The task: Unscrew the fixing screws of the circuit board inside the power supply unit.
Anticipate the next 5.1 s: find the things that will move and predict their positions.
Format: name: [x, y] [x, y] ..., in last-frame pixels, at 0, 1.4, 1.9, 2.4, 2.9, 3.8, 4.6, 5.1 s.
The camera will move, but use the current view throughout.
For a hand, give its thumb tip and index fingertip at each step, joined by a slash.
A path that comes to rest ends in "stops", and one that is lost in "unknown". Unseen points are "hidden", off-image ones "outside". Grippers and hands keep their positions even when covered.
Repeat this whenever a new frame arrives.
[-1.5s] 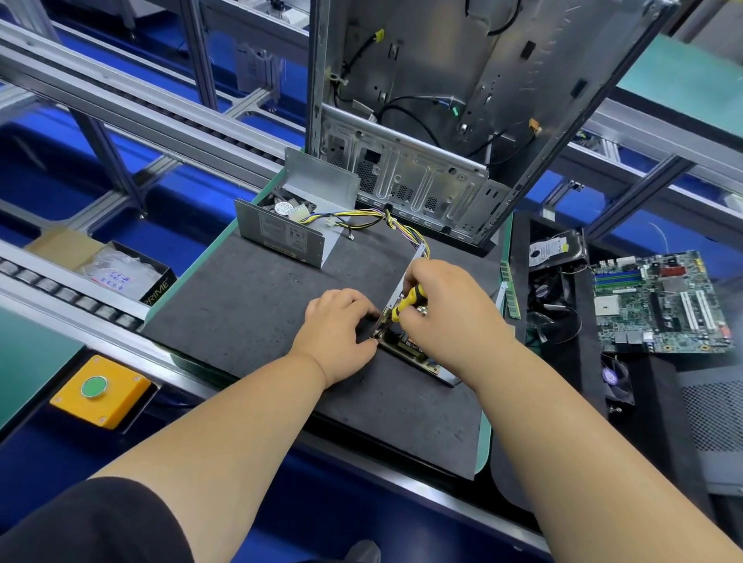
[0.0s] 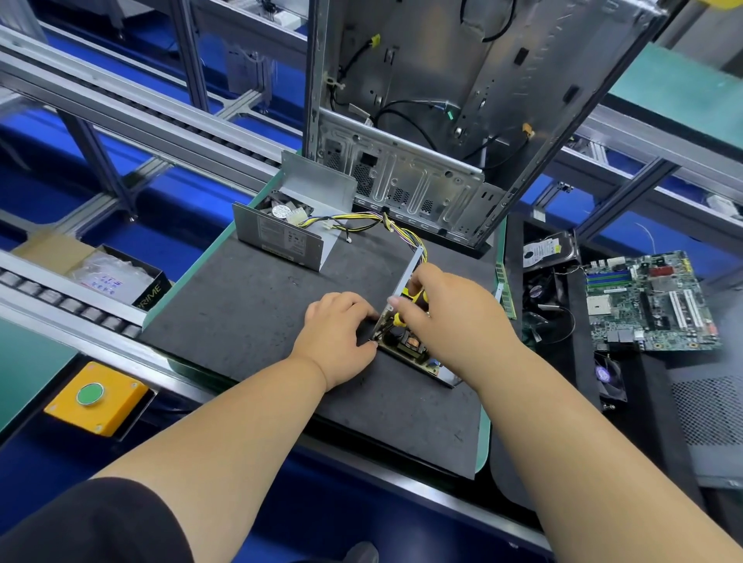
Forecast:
yellow and black screwdriver: [405, 308] [418, 324] [417, 323] [414, 318] [415, 316] [451, 307] [685, 304] [726, 341]
left hand: [373, 340]/[376, 316] [368, 343]/[370, 316] [370, 345]/[373, 324] [371, 342]/[374, 327] [370, 342]/[371, 326] [370, 340]/[371, 310] [526, 304]/[531, 312] [608, 389]/[594, 380]
right hand: [392, 292]/[417, 291] [416, 324]/[420, 315] [417, 322]/[422, 312] [415, 317]/[421, 306] [415, 316]/[419, 307] [448, 303]/[454, 297] [681, 293]/[705, 296] [722, 334]/outside

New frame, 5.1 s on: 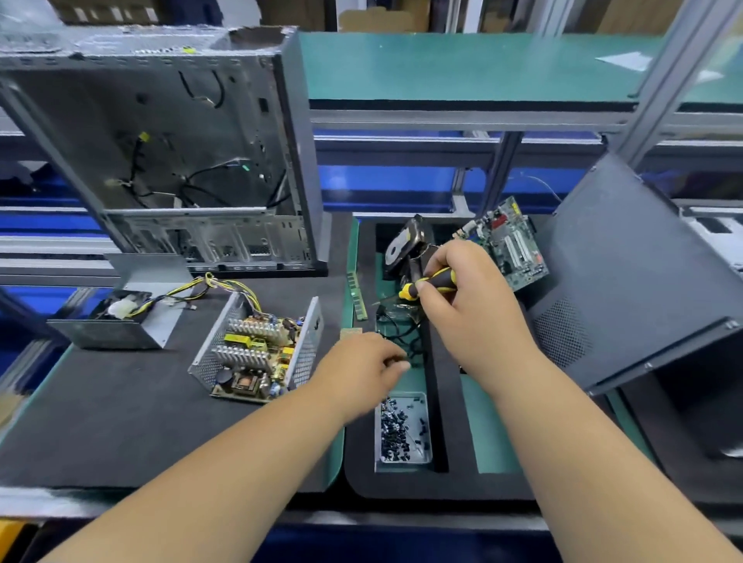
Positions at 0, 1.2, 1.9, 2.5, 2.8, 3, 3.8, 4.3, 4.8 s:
yellow and black screwdriver: [423, 287] [309, 273] [325, 305] [337, 307] [338, 314] [336, 316] [333, 316] [319, 318] [286, 329]
open power supply unit with circuit board and wires: [258, 353] [237, 367] [237, 364] [207, 359] [198, 356] [201, 357] [216, 374] [210, 381] [213, 382]
left hand: [408, 357]/[408, 353] [213, 317]/[232, 318] [293, 307]/[273, 314] [300, 325]/[294, 318] [274, 332]/[283, 322] [276, 339]/[281, 328] [256, 330]/[257, 306] [240, 336]/[247, 314] [232, 324]/[223, 302]
right hand: [423, 281]/[430, 275] [308, 270]/[309, 264] [323, 303]/[324, 298] [332, 305]/[333, 301] [334, 311]/[334, 306] [331, 313]/[332, 310] [328, 312]/[331, 309] [315, 314]/[319, 310] [281, 326]/[286, 321]

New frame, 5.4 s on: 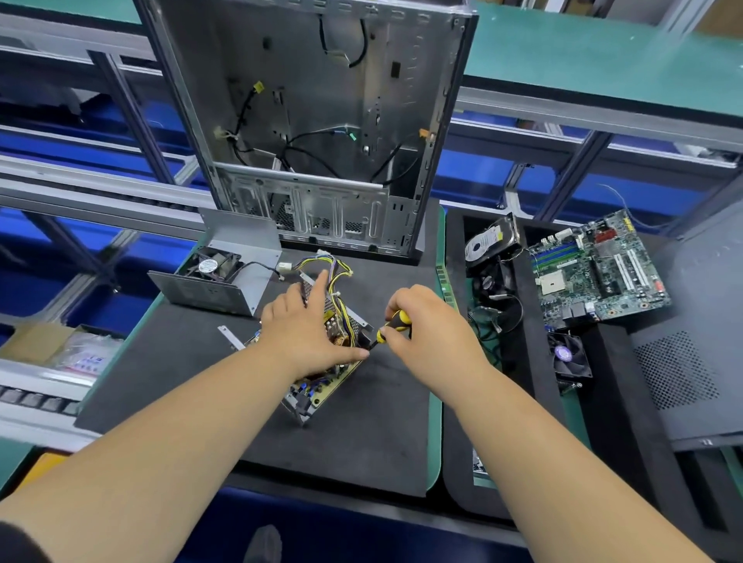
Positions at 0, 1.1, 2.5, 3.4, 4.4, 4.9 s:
yellow and black screwdriver: [389, 329] [383, 327] [382, 327] [379, 325] stops
left hand: [369, 349]/[322, 268] [355, 341]/[324, 271] stops
right hand: [383, 325]/[389, 319] [377, 322]/[384, 318] [378, 322]/[382, 317] [375, 316]/[382, 300] [369, 303]/[383, 298] [363, 302]/[384, 311]

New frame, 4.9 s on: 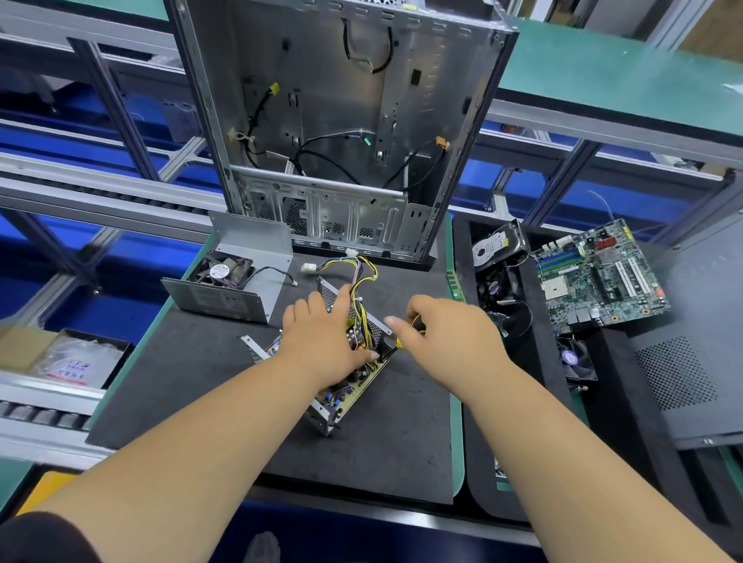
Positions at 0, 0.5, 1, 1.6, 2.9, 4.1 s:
yellow and black screwdriver: [404, 337] [406, 334] [412, 330] [410, 333] [417, 335] [631, 357]
open power supply unit with circuit board and wires: [329, 367] [329, 365] [328, 363] [328, 365] [333, 364] [355, 358]
left hand: [378, 347]/[342, 279] [378, 347]/[342, 279] [378, 347]/[342, 279] [378, 348]/[341, 280] [366, 328]/[366, 268] [526, 378]/[514, 397]
right hand: [394, 313]/[412, 321] [391, 313]/[416, 315] [396, 314]/[419, 308] [395, 311]/[418, 306] [409, 318]/[421, 321] [644, 337]/[653, 353]

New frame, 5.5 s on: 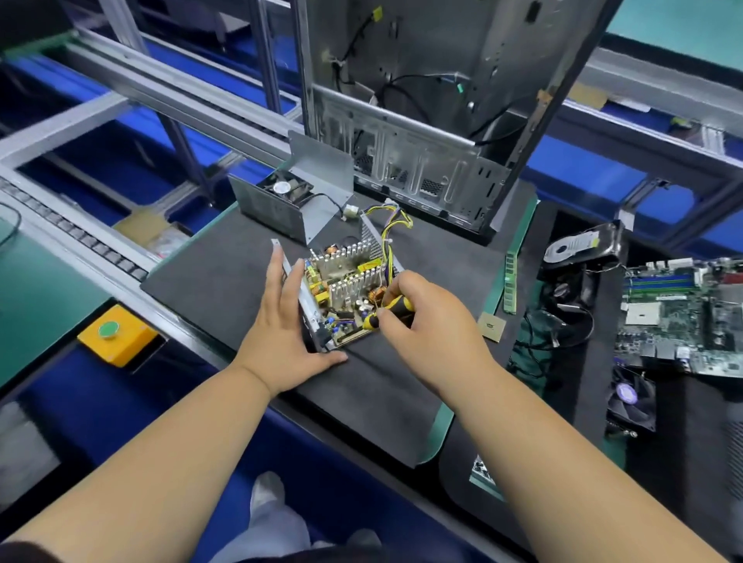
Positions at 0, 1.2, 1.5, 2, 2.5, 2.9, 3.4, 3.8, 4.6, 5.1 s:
yellow and black screwdriver: [383, 315] [357, 306] [355, 305] [353, 306] [348, 313] [352, 306] [348, 309] [351, 304] [349, 311] [358, 293]
left hand: [345, 355]/[301, 258] [343, 343]/[301, 260] [342, 341]/[302, 260] [344, 340]/[302, 262] [345, 336]/[302, 262] [343, 345]/[303, 264] [345, 337]/[302, 263] [344, 343]/[302, 262] stops
right hand: [381, 310]/[386, 306] [345, 295]/[370, 290] [343, 295]/[368, 290] [341, 293]/[366, 287] [355, 322]/[343, 316] [345, 312]/[342, 305] [338, 311]/[341, 302] [338, 297]/[350, 290] [331, 283]/[355, 269] [347, 286]/[356, 282]

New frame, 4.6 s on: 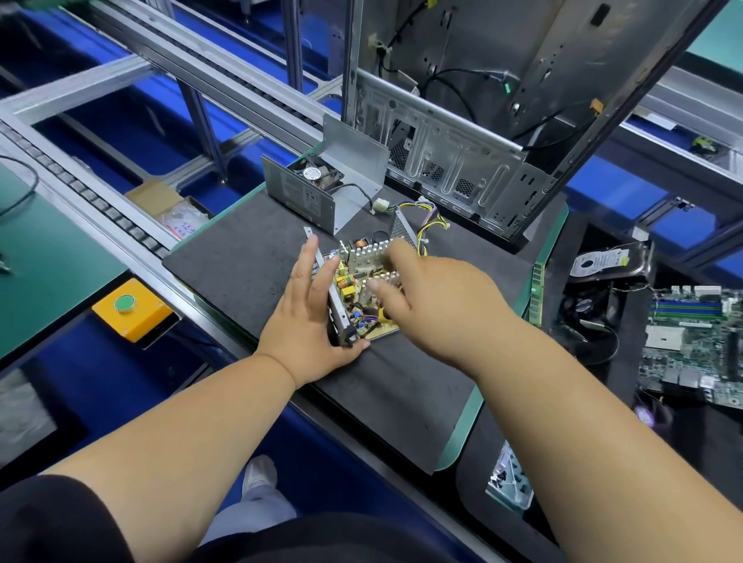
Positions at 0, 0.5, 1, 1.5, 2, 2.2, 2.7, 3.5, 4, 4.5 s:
yellow and black screwdriver: [385, 311] [396, 294] [392, 292] [392, 291] [390, 293] [388, 289] [390, 297] [396, 292] [396, 299] [395, 301]
left hand: [367, 341]/[335, 257] [367, 343]/[336, 256] [367, 343]/[336, 256] [368, 344]/[336, 256] [369, 342]/[337, 257] [368, 342]/[336, 257] [367, 342]/[338, 257] [367, 343]/[337, 259] [367, 343]/[339, 260] [366, 362]/[339, 255]
right hand: [371, 282]/[394, 269] [385, 286]/[394, 282] [384, 282]/[388, 272] [380, 272]/[387, 271] [376, 268]/[387, 271] [380, 274]/[387, 268] [375, 269]/[390, 282] [386, 279]/[389, 263] [381, 273]/[392, 278] [382, 273]/[402, 281]

